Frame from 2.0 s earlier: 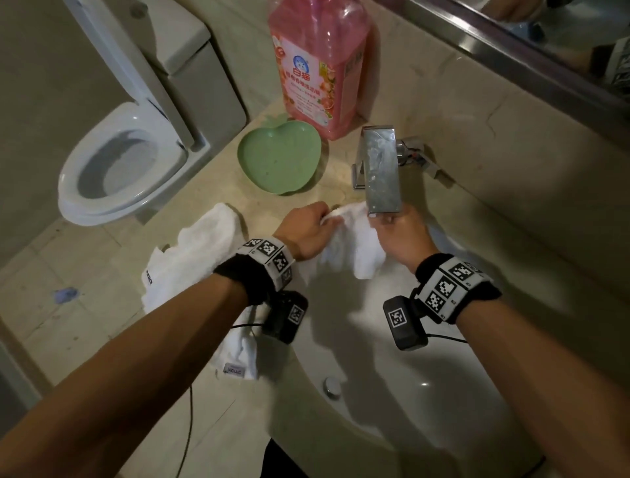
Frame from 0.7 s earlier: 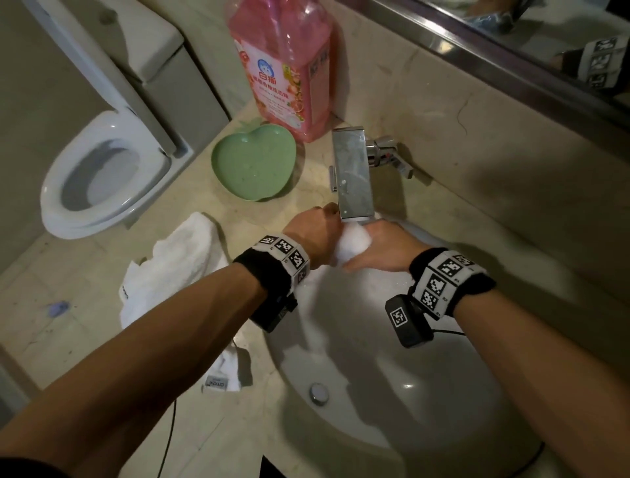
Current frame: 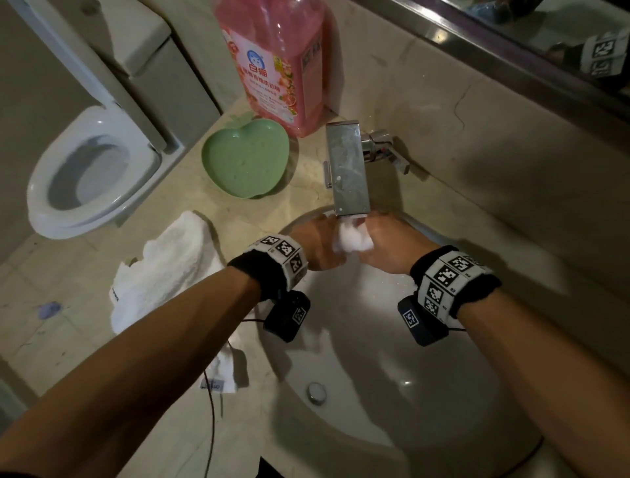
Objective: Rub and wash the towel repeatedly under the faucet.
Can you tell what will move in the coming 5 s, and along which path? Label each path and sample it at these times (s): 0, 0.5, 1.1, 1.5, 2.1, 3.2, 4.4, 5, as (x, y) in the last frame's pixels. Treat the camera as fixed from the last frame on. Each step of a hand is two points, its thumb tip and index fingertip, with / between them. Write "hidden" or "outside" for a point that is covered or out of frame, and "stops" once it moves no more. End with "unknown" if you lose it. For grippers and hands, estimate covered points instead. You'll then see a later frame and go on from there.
small white towel: (352, 236) (327, 239) (344, 244) (338, 242) (333, 241) (349, 230) (355, 232) (337, 233)
left hand: (353, 257)/(352, 228) (329, 262)/(334, 209) (358, 264)/(353, 218) (346, 252)/(322, 229) (332, 246)/(316, 223) (349, 265)/(352, 224) (356, 242)/(362, 213) (333, 257)/(329, 230)
right hand: (359, 253)/(356, 235) (334, 244)/(338, 238) (362, 239)/(364, 233) (359, 232)/(366, 239) (353, 226)/(360, 240) (364, 239)/(358, 219) (352, 243)/(356, 222) (336, 253)/(337, 226)

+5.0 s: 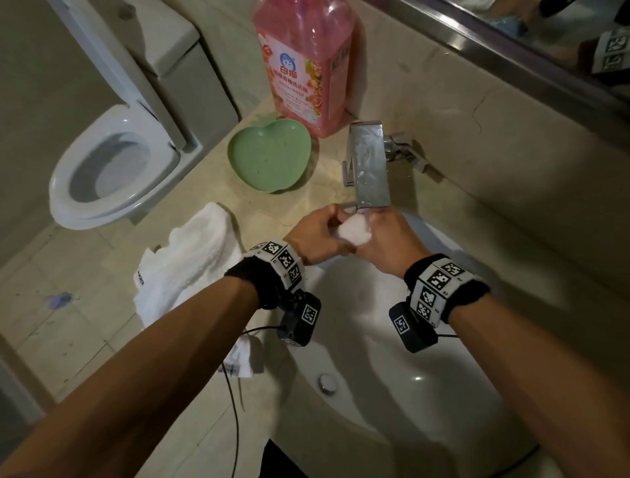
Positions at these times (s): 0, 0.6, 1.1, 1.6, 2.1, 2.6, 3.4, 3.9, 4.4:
small white towel: (354, 229) (372, 228) (351, 228) (356, 243) (369, 239) (353, 237) (374, 234) (368, 232) (374, 232)
left hand: (350, 251)/(346, 225) (377, 252)/(365, 209) (354, 249)/(344, 217) (365, 230)/(356, 218) (344, 212)/(336, 196) (338, 261)/(329, 206) (349, 231)/(364, 206) (369, 243)/(365, 223) (374, 239)/(371, 221)
right hand: (352, 247)/(354, 223) (377, 245)/(378, 216) (355, 243)/(356, 233) (367, 240)/(364, 225) (398, 234)/(418, 205) (365, 259)/(361, 221) (361, 250)/(360, 225) (365, 251)/(367, 228) (372, 242)/(373, 243)

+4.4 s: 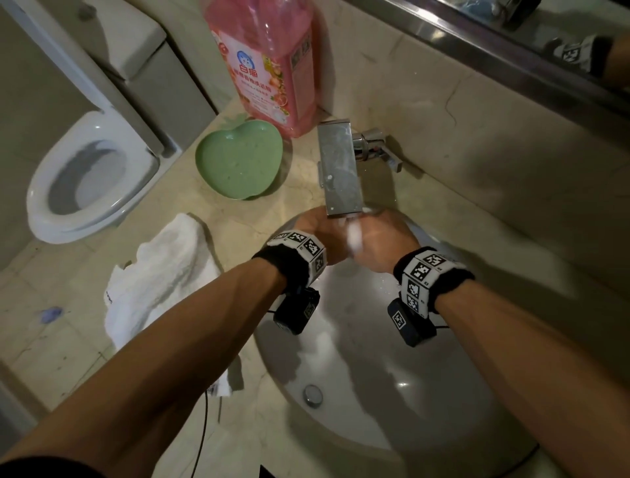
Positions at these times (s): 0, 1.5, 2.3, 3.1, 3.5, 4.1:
small white towel: (354, 235) (354, 241) (327, 244) (353, 232) (347, 232) (343, 233)
left hand: (354, 242)/(351, 223) (333, 219)/(323, 209) (310, 248)/(312, 239) (342, 243)/(347, 214) (339, 237)/(335, 222) (343, 246)/(334, 219)
right hand: (352, 245)/(353, 246) (378, 249)/(384, 210) (342, 246)/(342, 225) (343, 262)/(349, 213) (341, 244)/(344, 239) (350, 246)/(332, 222)

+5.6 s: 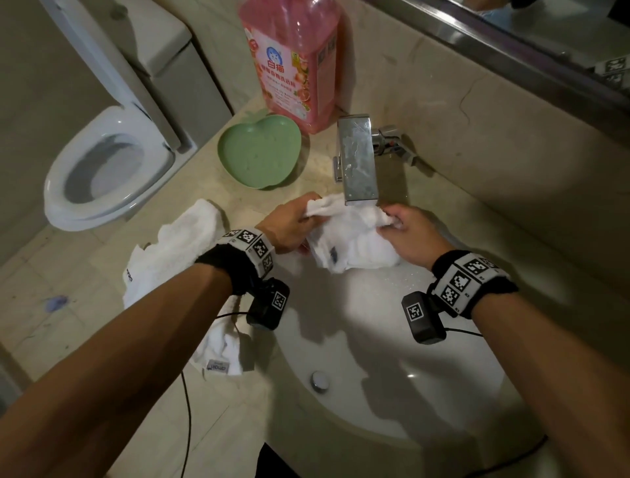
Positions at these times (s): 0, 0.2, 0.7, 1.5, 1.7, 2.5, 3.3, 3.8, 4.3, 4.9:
small white towel: (351, 234) (349, 230) (357, 233) (361, 226) (363, 224) (356, 224) (351, 225) (351, 231) (354, 223) (367, 223)
left hand: (327, 214)/(324, 214) (316, 242)/(333, 223) (336, 238)/(335, 225) (348, 229)/(356, 212) (350, 237)/(351, 214) (364, 243)/(361, 219) (355, 226)/(356, 204) (332, 213)/(315, 203) (346, 226)/(359, 231) (354, 243)/(353, 230)
right hand: (377, 230)/(371, 214) (383, 225)/(364, 210) (377, 241)/(351, 225) (352, 252)/(359, 216) (350, 250)/(353, 219) (364, 240)/(344, 226) (357, 237)/(366, 216) (375, 219)/(376, 217) (340, 225)/(348, 202) (371, 224)/(367, 210)

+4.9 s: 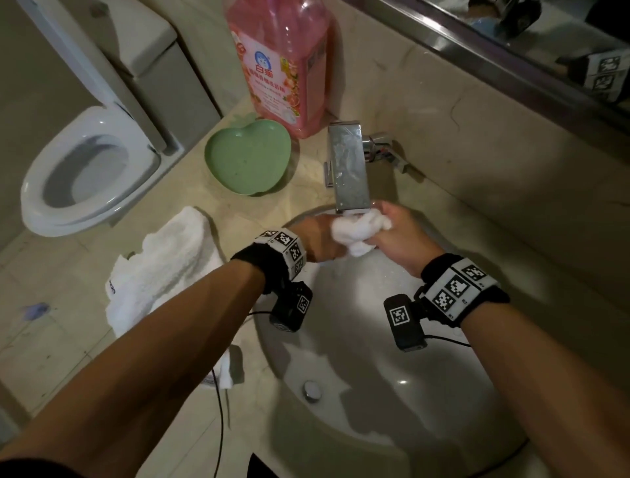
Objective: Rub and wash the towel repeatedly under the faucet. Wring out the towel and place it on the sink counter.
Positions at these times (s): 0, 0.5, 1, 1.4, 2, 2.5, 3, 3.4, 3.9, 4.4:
small white towel: (358, 230) (348, 227) (358, 233) (337, 230) (365, 222) (343, 262) (347, 295) (355, 310) (381, 297) (351, 303)
left hand: (345, 250)/(345, 236) (340, 255)/(335, 207) (348, 242)/(350, 205) (326, 259)/(319, 224) (351, 246)/(350, 219) (311, 255)/(327, 230) (317, 281)/(327, 262) (336, 318)/(336, 311) (343, 317)/(371, 258) (323, 297)/(343, 275)
right hand: (362, 231)/(358, 217) (350, 239)/(348, 220) (368, 238)/(358, 210) (341, 236)/(335, 211) (379, 217)/(401, 168) (337, 287)/(337, 253) (341, 329)/(350, 303) (369, 319)/(373, 301) (366, 321)/(369, 299) (342, 340)/(361, 322)

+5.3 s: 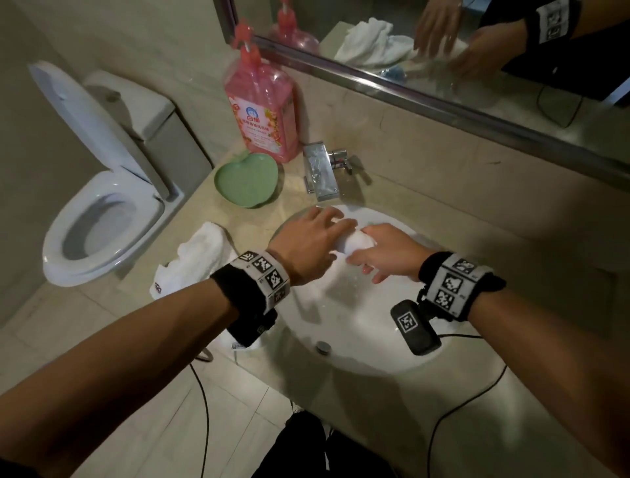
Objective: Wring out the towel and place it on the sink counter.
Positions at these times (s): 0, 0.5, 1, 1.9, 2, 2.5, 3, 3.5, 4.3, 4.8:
small white towel: (354, 242) (351, 254) (354, 287) (365, 256) (361, 261) (356, 282) (367, 249) (367, 228) (346, 260) (362, 275)
left hand: (334, 261)/(349, 223) (336, 257)/(344, 237) (343, 302)/(345, 290) (350, 261)/(354, 240) (347, 269)/(352, 253) (345, 298)/(347, 289) (357, 248)/(359, 227) (364, 220)/(361, 230) (345, 252)/(340, 247) (364, 292)/(352, 257)
right hand: (347, 259)/(349, 251) (342, 279)/(356, 264) (360, 291)/(365, 278) (349, 284)/(368, 273) (349, 284)/(370, 275) (361, 285)/(369, 278) (357, 274)/(385, 264) (364, 232)/(376, 214) (346, 254)/(351, 248) (359, 275)/(358, 263)

